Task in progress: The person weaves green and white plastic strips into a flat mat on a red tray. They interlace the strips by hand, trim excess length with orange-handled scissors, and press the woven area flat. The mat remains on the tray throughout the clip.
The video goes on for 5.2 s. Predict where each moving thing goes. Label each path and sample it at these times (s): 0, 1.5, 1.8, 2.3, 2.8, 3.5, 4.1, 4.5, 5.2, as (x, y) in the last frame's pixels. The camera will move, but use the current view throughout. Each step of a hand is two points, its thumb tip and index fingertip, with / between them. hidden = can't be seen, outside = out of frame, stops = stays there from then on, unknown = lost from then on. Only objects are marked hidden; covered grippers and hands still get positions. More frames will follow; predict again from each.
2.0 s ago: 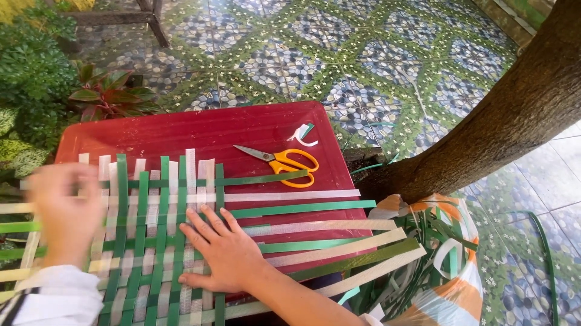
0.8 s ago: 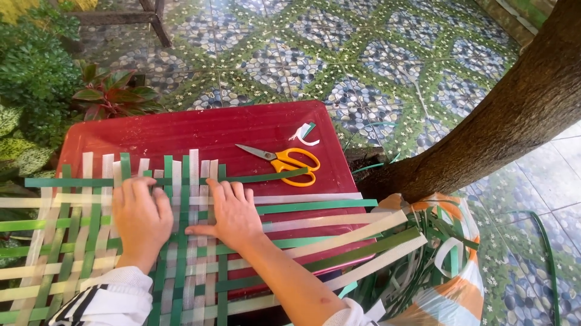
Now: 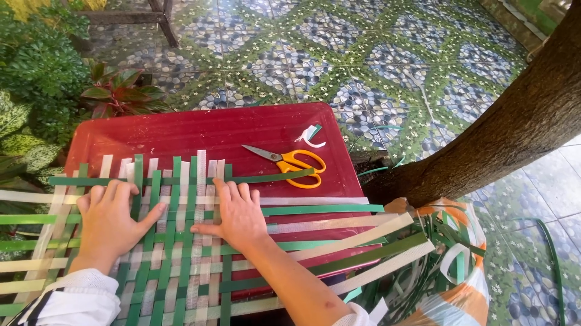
left hand: (164, 206)/(138, 196) (58, 193)/(79, 194) (78, 192)/(90, 199) (89, 191)/(94, 201) (92, 190)/(96, 198) (94, 186)/(89, 189) (236, 212)/(227, 189) (239, 218)/(226, 191) (248, 217)/(222, 194)
right hand: (191, 229)/(217, 179) (191, 227)/(217, 185) (191, 227)/(217, 186) (191, 225)/(216, 186) (191, 225)/(216, 187) (203, 204)/(223, 181) (260, 200)/(259, 194) (248, 200)/(247, 196) (247, 204)/(248, 191)

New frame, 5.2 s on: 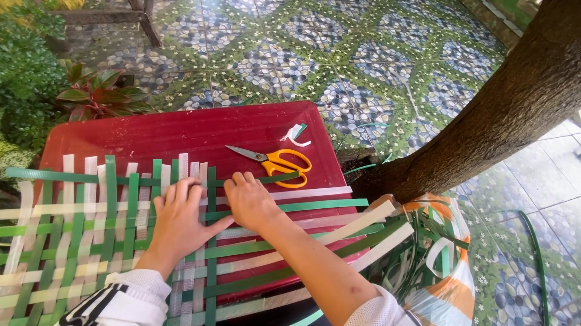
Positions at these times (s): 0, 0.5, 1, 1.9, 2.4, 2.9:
woven green and white plastic strip mat: (136, 252) (134, 253) (135, 251) (119, 239) (120, 231) (117, 230)
left hand: (230, 222)/(203, 199) (234, 224)/(202, 202) (232, 218)/(205, 196) (188, 273)/(154, 218) (175, 267)/(153, 207) (165, 260)/(145, 215)
right hand: (230, 209)/(230, 195) (230, 205)/(231, 194) (336, 201)/(328, 173) (409, 200)/(398, 194) (318, 166)/(309, 160) (322, 202)/(299, 204)

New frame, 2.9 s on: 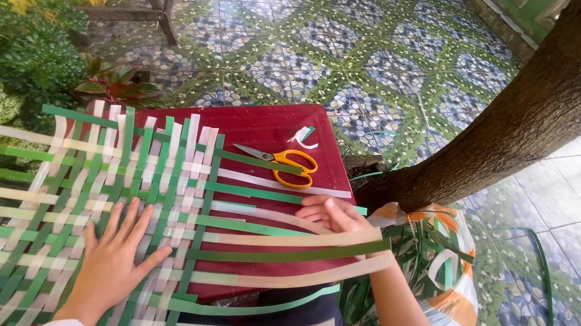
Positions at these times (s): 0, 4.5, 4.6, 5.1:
woven green and white plastic strip mat: (123, 217) hidden hidden (89, 225)

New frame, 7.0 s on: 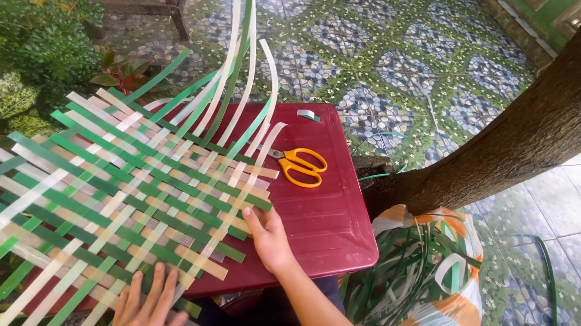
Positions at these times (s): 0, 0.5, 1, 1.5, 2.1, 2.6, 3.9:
woven green and white plastic strip mat: (134, 195) (141, 200) (140, 203) (136, 202) (138, 206) (139, 206) (148, 215)
left hand: (188, 312)/(175, 271) (189, 309)/(191, 276) (197, 312)/(188, 272) (200, 298)/(202, 273) (232, 314)/(210, 271) (210, 303)/(191, 265) (198, 324)/(199, 297)
right hand: (246, 207)/(241, 200) (260, 202)/(257, 203) (244, 225)/(243, 213) (235, 301)/(240, 291) (214, 310)/(206, 270) (230, 294)/(219, 286) (207, 303)/(199, 298)

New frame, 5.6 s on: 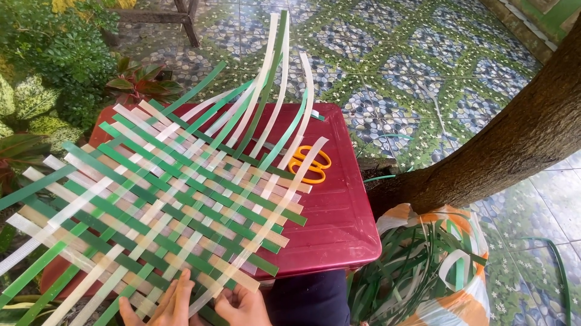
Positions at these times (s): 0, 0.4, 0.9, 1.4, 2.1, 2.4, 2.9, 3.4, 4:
woven green and white plastic strip mat: (168, 206) (169, 205) (168, 201) (169, 202) (165, 197) (163, 196) (164, 197) stops
left hand: (203, 308)/(194, 277) (195, 313)/(215, 255) (195, 311)/(219, 257) (187, 309)/(218, 258) (196, 301)/(211, 249) (196, 298)/(187, 264) (204, 295)/(190, 305) (208, 303)/(206, 257) (213, 311)/(216, 270)
right hand: (213, 295)/(208, 291) (208, 295)/(196, 299) (210, 295)/(208, 308) (212, 294)/(219, 311) (217, 282)/(211, 296) (227, 285)/(216, 293) (220, 282)/(209, 283) (222, 282)/(213, 293) (220, 284)/(209, 289)

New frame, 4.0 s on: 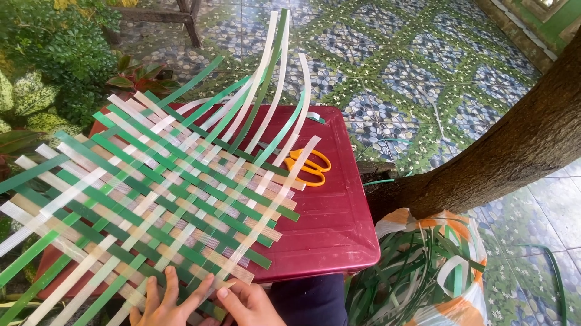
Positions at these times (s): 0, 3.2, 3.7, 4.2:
left hand: (208, 315)/(212, 273) (214, 307)/(184, 274) (210, 302)/(183, 274) (166, 310)/(187, 276)

